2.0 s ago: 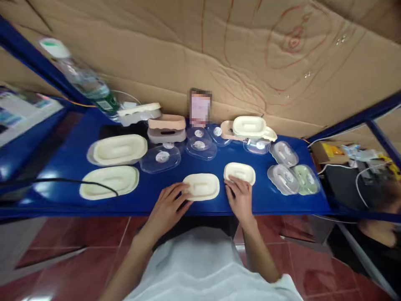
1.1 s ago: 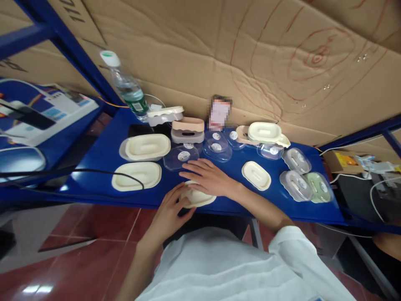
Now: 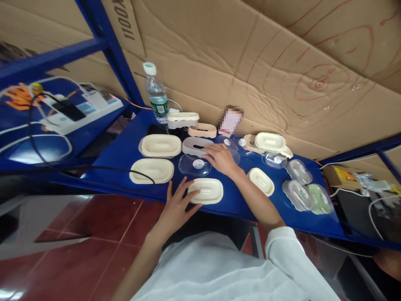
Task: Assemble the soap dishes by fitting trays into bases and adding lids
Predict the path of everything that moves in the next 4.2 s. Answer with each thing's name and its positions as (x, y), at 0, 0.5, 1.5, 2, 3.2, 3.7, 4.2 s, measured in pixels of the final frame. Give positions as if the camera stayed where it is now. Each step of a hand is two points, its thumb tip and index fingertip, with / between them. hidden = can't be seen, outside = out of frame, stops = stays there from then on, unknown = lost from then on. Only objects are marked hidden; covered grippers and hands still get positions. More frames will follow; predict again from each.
cream oval tray: (206, 191) (220, 201) (224, 193) (222, 189) hidden hidden hidden
grey slotted soap dish base: (198, 146) (234, 193) (225, 193) (221, 190) (221, 189) (228, 196) (347, 231)
clear lid with sticker: (195, 166) (195, 166) (195, 166) (199, 164) (223, 186) (231, 195) (350, 233)
cream oval tray: (152, 171) (152, 171) (152, 171) (152, 171) (152, 171) (152, 171) (168, 174)
left hand: (198, 201)/(200, 193) (220, 206)/(221, 184) (213, 206)/(218, 190) (195, 174)/(199, 160) (217, 202)/(225, 192) (210, 203)/(216, 190) (183, 186)/(177, 174)
right hand: (203, 155)/(201, 150) (243, 213)/(238, 202) (231, 208)/(224, 200) (230, 205)/(228, 189) (232, 201)/(230, 185) (235, 210)/(237, 191) (334, 232)/(363, 241)

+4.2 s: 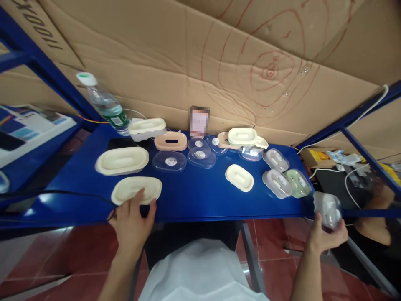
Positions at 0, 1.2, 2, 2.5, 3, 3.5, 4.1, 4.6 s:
grey slotted soap dish base: (327, 209) hidden (292, 170) stops
clear lid with sticker: (330, 210) hidden (294, 168) stops
cream oval tray: (137, 191) (181, 186) (207, 191) (208, 193) (208, 193) (202, 197) stops
clear lid with sticker: (169, 161) (169, 161) (174, 160) (179, 169) (157, 180) (142, 192) stops
left hand: (153, 200)/(144, 189) (177, 198)/(180, 190) (169, 170)/(171, 154) (180, 178)/(185, 166) (164, 188)/(171, 173) (173, 152)/(177, 145) (165, 171)/(165, 157) (168, 159)/(173, 154)

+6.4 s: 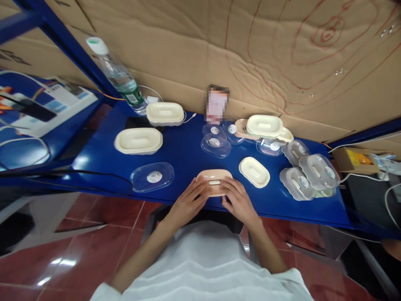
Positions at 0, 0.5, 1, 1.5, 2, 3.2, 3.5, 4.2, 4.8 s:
clear lid with sticker: (152, 176) (154, 177) (211, 178) (211, 179) (217, 187) (338, 218) (327, 208) (319, 197) (319, 198)
pink slotted soap dish base: (214, 182) (213, 180) (211, 178) (210, 179) (216, 186) (334, 216) (324, 207) (316, 197) (316, 198)
cream oval tray: (138, 140) (138, 140) (138, 140) (138, 140) (138, 140) (154, 147) stops
left hand: (205, 198)/(215, 190) (160, 187)/(158, 171) (210, 190)/(213, 177) (204, 192)/(209, 175) (194, 191)/(195, 171) (158, 161)/(158, 154) stops
right hand: (224, 195)/(217, 189) (223, 194)/(215, 188) (224, 194)/(234, 174) (223, 192)/(222, 177) (221, 199)/(222, 182) (322, 215)/(348, 224) (310, 207)/(336, 212) (309, 207)/(328, 201) (265, 184)/(270, 174)

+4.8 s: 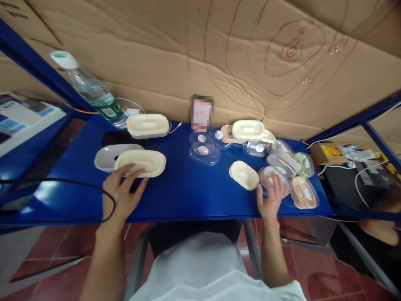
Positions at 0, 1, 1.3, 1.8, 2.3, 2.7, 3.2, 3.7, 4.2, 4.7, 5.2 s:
cream oval tray: (141, 163) (202, 187) (188, 195) (188, 192) (186, 189) (187, 190) hidden hidden hidden hidden hidden
grey slotted soap dish base: (109, 157) (127, 157) (170, 178) (185, 192) (185, 189) (187, 190) (184, 185) (184, 187) (185, 186) (185, 186) (181, 184)
clear lid with sticker: (204, 152) (204, 152) (204, 152) (204, 152) (200, 151) (191, 164) (184, 182) (184, 185) (185, 184) (186, 183) (180, 182)
left hand: (147, 177)/(144, 171) (138, 171)/(131, 160) (173, 191)/(174, 184) (181, 210)/(193, 199) (179, 207)/(178, 193) (173, 203)/(170, 182) (179, 198)/(170, 173) (179, 201)/(171, 176) (181, 201)/(173, 176) (183, 200)/(175, 177) (176, 197)/(166, 175)
right hand: (256, 185)/(260, 175) (223, 198)/(215, 188) (211, 199)/(203, 186) (204, 206)/(190, 202) (192, 155)/(198, 138) (196, 181)/(191, 165) (192, 201)/(187, 185) (197, 199)/(185, 190) (200, 196)/(182, 190) (199, 194)/(181, 190) (200, 199)/(187, 184)

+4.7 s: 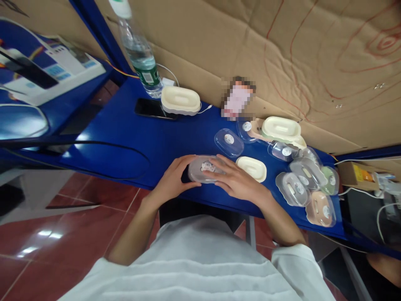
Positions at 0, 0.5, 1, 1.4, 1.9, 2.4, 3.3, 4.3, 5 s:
cream oval tray: (252, 169) (252, 169) (232, 172) (218, 172) (217, 171) (215, 169) hidden (205, 178) hidden
grey slotted soap dish base: (206, 170) (201, 167) (171, 146) stops
clear lid with sticker: (207, 167) (201, 164) (170, 143) stops
clear lid with sticker: (229, 142) (229, 142) (229, 142) (229, 142) (229, 142) (229, 142) (229, 142) (229, 152) (209, 171)
cream oval tray: (281, 129) (281, 129) (281, 129) (281, 128) (258, 165) (261, 171) stops
green slotted soap dish base: hidden hidden (283, 134) (283, 134) (283, 134) (280, 132) (220, 170) (206, 177) (212, 173)
left hand: (202, 183)/(197, 158) (195, 178)/(190, 155) (214, 185)/(221, 171) (207, 184)/(211, 181) (206, 182)/(210, 180) (205, 182)/(206, 177) (207, 187)/(210, 163) (201, 191)/(202, 177) (204, 190)/(201, 161)
right hand: (218, 181)/(202, 173) (218, 186)/(210, 169) (247, 172)/(249, 154) (276, 139)/(272, 134) (254, 178)/(251, 170) (271, 143)/(275, 132) (215, 187)/(208, 185) (230, 164)/(233, 149) (218, 187)/(212, 180)

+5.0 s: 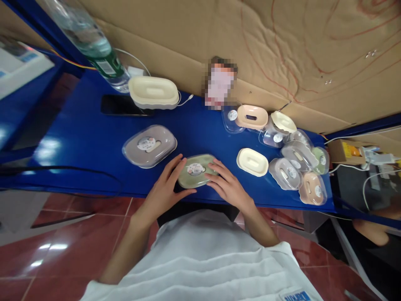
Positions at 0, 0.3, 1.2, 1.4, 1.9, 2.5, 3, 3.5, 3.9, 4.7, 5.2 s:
clear lid with sticker: (197, 169) (196, 171) (151, 156) stops
cream oval tray: (252, 161) (252, 161) (252, 161) (255, 161) (229, 148) (229, 148) (229, 148) (231, 151) (242, 151) (242, 151) (224, 167)
green slotted soap dish base: (199, 171) (197, 173) (155, 159) stops
clear lid with sticker: (232, 118) (232, 118) (209, 154) (207, 161) (198, 178) (197, 180) (210, 177) (207, 175) (210, 151) (208, 142) (208, 142)
pink slotted soap dish base: (252, 117) (252, 117) (252, 117) (252, 117) (253, 116) (240, 168) (215, 178) (215, 178) (215, 175) (222, 165) (226, 167)
left hand: (194, 189)/(187, 159) (192, 187)/(192, 171) (177, 180)/(189, 173) (197, 174)/(208, 169) (194, 190)/(200, 177) (193, 192)/(189, 175) (206, 188)/(208, 184) (202, 188)/(204, 183) (208, 166)/(208, 158) (208, 186)/(213, 182) (217, 182)/(220, 179)
right hand: (209, 184)/(201, 177) (209, 186)/(202, 178) (223, 174)/(219, 160) (244, 169)/(241, 157) (248, 135)/(244, 122) (247, 184)/(238, 175) (234, 187)/(232, 173) (240, 169)/(236, 157) (231, 186)/(228, 171) (245, 187)/(251, 172) (235, 182)/(233, 172)

